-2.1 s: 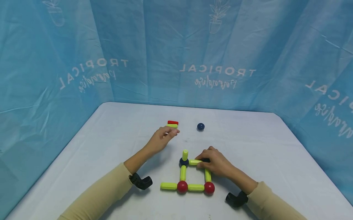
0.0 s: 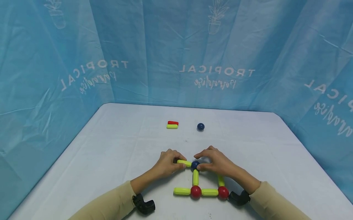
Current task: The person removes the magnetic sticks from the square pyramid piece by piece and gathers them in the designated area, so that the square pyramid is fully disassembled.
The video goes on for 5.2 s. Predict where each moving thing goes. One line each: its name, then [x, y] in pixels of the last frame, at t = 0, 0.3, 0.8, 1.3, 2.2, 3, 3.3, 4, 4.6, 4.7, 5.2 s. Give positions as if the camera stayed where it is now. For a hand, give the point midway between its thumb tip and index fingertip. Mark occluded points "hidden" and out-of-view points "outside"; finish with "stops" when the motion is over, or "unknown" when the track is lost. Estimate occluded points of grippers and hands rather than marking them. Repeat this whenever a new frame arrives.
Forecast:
yellow-green magnetic stick: [184, 163] [185, 163] [183, 162] [168, 141] [172, 128] stops
yellow-green magnetic stick: [182, 191] [180, 190] [180, 190] [180, 190] [180, 190] [172, 172] [172, 172] [175, 159] [178, 158] stops
yellow-green magnetic stick: [196, 177] [194, 177] [194, 177] [194, 177] [194, 177] [189, 172] [190, 172] [189, 169] [192, 169] stops
yellow-green magnetic stick: [210, 193] [208, 192] [208, 192] [208, 192] [208, 192] [190, 191] [190, 191] [179, 183] stops
yellow-green magnetic stick: [221, 181] [220, 181] [220, 181] [220, 181] [220, 181] [210, 191] [210, 191] [195, 196] stops
yellow-green magnetic stick: hidden hidden hidden hidden hidden [209, 175] [208, 174] [205, 182] stops
red magnetic ball: [196, 193] [194, 191] [194, 191] [194, 191] [194, 191] [180, 181] [180, 181] [177, 170] [180, 169] stops
red magnetic ball: [223, 193] [221, 193] [221, 193] [221, 193] [221, 193] [201, 202] [201, 202] [182, 197] stops
dark blue magnetic ball: [195, 166] [196, 165] [194, 165] [195, 165] [195, 164] [197, 163] [197, 164] [200, 166] [203, 166] stops
dark blue magnetic ball: hidden hidden hidden hidden hidden [218, 182] [218, 182] [209, 194] stops
left hand: [182, 163] [183, 162] [181, 162] [166, 141] [169, 127] [168, 128] [168, 128] [169, 127] [173, 137] [174, 145] [177, 157]
right hand: [192, 163] [190, 164] [189, 164] [190, 163] [190, 162] [190, 165] [191, 165] [186, 169] [188, 169] stops

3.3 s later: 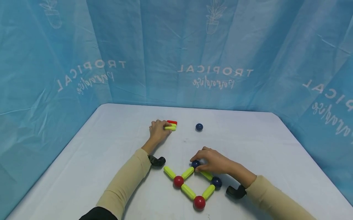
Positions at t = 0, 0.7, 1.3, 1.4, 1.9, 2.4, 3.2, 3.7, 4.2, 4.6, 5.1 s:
yellow-green magnetic stick: [170, 172] [173, 160] [177, 158] [177, 158] [178, 159] [170, 163] [173, 167] [172, 167] [162, 157] [166, 137] [171, 131]
yellow-green magnetic stick: [188, 173] [187, 169] [190, 169] [190, 169] [190, 170] [193, 168] hidden hidden hidden hidden hidden
yellow-green magnetic stick: [189, 192] [177, 183] [179, 182] [179, 182] [179, 182] [182, 180] [185, 181] stops
yellow-green magnetic stick: [208, 192] [194, 197] [196, 197] [196, 197] [196, 197] [198, 195] stops
yellow-green magnetic stick: [207, 175] [203, 183] [206, 183] [206, 183] [206, 183] [208, 182] [212, 185] stops
red magnetic ball: [178, 182] [175, 171] [178, 170] [178, 170] [178, 170] [181, 167] [185, 168] stops
red magnetic ball: [199, 203] [180, 198] [181, 197] [181, 197] [181, 197] [183, 194] stops
dark blue magnetic ball: [196, 165] [198, 167] [201, 167] [201, 167] [201, 167] [203, 166] hidden hidden hidden hidden hidden
dark blue magnetic ball: [216, 183] [208, 195] [210, 196] [210, 196] [210, 196] [211, 195] [215, 198] stops
left hand: [167, 128] [167, 128] [172, 138] [173, 145] [175, 158] [167, 163] [171, 168] [171, 168] [163, 157] [164, 138] [169, 131]
right hand: [189, 166] [184, 170] [186, 170] [186, 170] [187, 170] [189, 168] [181, 166] stops

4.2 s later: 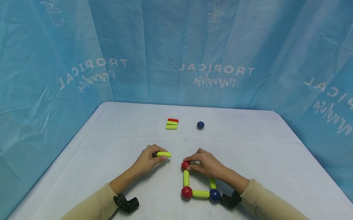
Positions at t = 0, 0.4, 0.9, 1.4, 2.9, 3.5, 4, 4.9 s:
yellow-green magnetic stick: [164, 155] [167, 135] [172, 129] stops
yellow-green magnetic stick: [186, 178] [186, 178] [186, 178] [186, 178] [185, 159] stops
yellow-green magnetic stick: [201, 194] [201, 194] [201, 194] [201, 194] [195, 173] [195, 173] [196, 175] [205, 178]
yellow-green magnetic stick: [212, 183] [212, 183] [212, 183] [212, 183] hidden hidden hidden [212, 162]
red magnetic ball: [186, 166] [186, 166] [186, 165] [186, 165] [185, 150] [185, 150] [185, 150] [189, 152]
red magnetic ball: [186, 193] [186, 193] [186, 193] [186, 193] [184, 171] [184, 171] [183, 172] [177, 169]
dark blue magnetic ball: [215, 196] [215, 196] [215, 196] [215, 196] [206, 174] [206, 173] [208, 175] [217, 177]
left hand: [164, 155] [165, 136] [170, 129] [169, 128] [183, 170] [184, 172] [184, 173] [176, 168]
right hand: [181, 165] [181, 165] [181, 163] [185, 160] [190, 174] [190, 173] [192, 174] [203, 178]

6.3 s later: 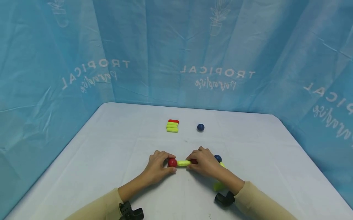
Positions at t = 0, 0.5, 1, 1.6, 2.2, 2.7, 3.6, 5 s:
yellow-green magnetic stick: [207, 163] [207, 163] [207, 163] [207, 163] [207, 163] [213, 166] [209, 168] [209, 168]
yellow-green magnetic stick: [184, 163] [189, 167] [194, 167] [188, 169] [188, 169] [188, 169] [188, 169] [179, 159]
yellow-green magnetic stick: [219, 187] [225, 195] [231, 195] [225, 196] stops
yellow-green magnetic stick: [222, 165] [229, 171] [228, 171] [228, 172] hidden hidden hidden hidden
red magnetic ball: [194, 162] [200, 166] [205, 166] [198, 167] stops
red magnetic ball: [173, 163] [177, 166] [179, 147] [192, 127] stops
dark blue magnetic ball: [218, 158] [225, 165] [230, 166] [223, 165] [222, 166] [221, 166] hidden hidden
left hand: [172, 164] [178, 167] [179, 147] [189, 126] [190, 127] [190, 127] [186, 131] [175, 159]
right hand: [182, 164] [187, 168] [192, 167] [186, 169] [193, 167] [206, 167] [196, 168] [195, 168]

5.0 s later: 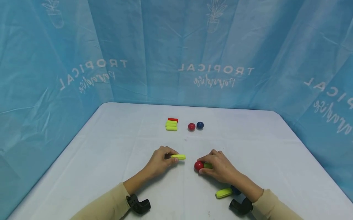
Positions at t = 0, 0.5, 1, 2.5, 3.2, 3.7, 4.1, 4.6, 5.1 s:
yellow-green magnetic stick: [208, 166] [208, 165] [208, 165] [204, 166] [201, 167] [205, 166] stops
yellow-green magnetic stick: [178, 157] [154, 125] [152, 120] stops
yellow-green magnetic stick: [224, 193] [224, 193] [224, 193] [216, 194] [213, 196] [216, 195] stops
red magnetic ball: [199, 166] [199, 166] [199, 166] [192, 167] [189, 168] [183, 158] [187, 136] [200, 128] [198, 129]
dark blue magnetic ball: [236, 190] [236, 190] [236, 190] [229, 190] [225, 192] [229, 191] stops
left hand: [175, 157] [151, 125] [149, 120] [184, 157] [189, 167] [183, 158] [186, 136] [197, 128] [196, 127]
right hand: [195, 166] [195, 166] [195, 166] [201, 167] [199, 167] [202, 167] stops

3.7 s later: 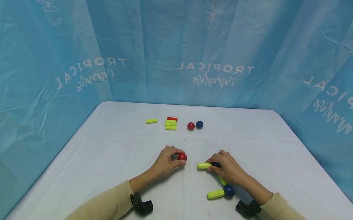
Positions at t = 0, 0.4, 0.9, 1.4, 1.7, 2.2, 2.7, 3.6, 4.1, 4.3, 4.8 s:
yellow-green magnetic stick: [205, 166] [205, 166] [204, 166] [204, 166] [204, 167] [204, 167] [202, 169] [198, 164] [188, 157] [173, 145] [152, 125]
yellow-green magnetic stick: [216, 194] [216, 195] [216, 195] [216, 195] [216, 195] [216, 195] [221, 194] [220, 194] [222, 195] stops
red magnetic ball: [182, 158] [187, 135] [199, 128] stops
dark blue magnetic ball: [216, 165] [216, 165] [216, 165] [216, 165] [216, 165] [216, 165] [213, 164] [209, 164] stops
left hand: [183, 158] [185, 135] [197, 127] [195, 126] [195, 126] [195, 127] [191, 128] [192, 165] [183, 157] [168, 145] [147, 125]
right hand: [202, 167] [202, 167] [202, 166] [202, 166] [203, 165] [209, 166] [205, 164] stops

